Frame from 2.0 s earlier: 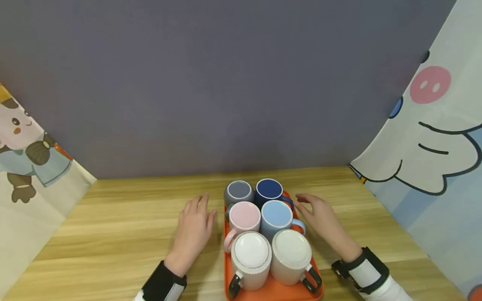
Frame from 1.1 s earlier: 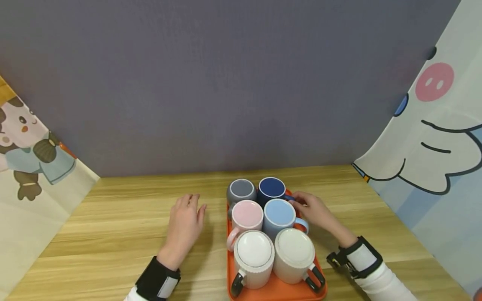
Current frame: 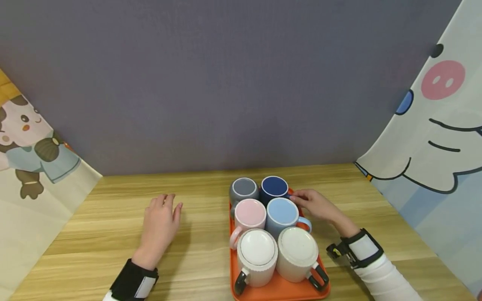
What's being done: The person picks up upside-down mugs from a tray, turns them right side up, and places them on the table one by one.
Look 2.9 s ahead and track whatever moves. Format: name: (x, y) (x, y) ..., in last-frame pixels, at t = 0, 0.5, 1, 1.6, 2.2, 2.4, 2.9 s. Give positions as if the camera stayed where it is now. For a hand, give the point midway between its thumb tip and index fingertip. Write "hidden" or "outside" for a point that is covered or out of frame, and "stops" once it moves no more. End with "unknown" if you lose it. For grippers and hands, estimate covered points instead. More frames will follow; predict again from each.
dark blue mug: (273, 189) (273, 188) (276, 185) (279, 176) (280, 162) (280, 158) (280, 150)
left hand: (177, 202) (176, 203) (185, 193) (199, 184) (217, 175) (224, 173) (238, 167)
right hand: (293, 204) (293, 202) (294, 192) (299, 181) (302, 170) (303, 166) (305, 159)

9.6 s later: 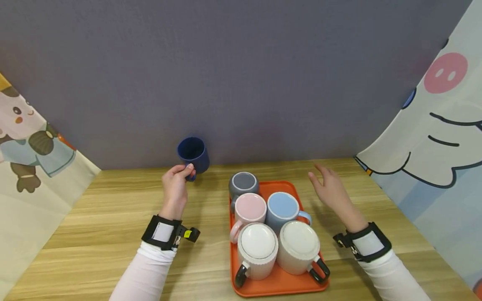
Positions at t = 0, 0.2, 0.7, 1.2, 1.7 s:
dark blue mug: (194, 155) (192, 156) (186, 161) (182, 164) (180, 167)
left hand: (191, 167) (188, 168) (183, 171) (179, 172) (177, 174)
right hand: (317, 169) (321, 173) (328, 180) (336, 183) (340, 185)

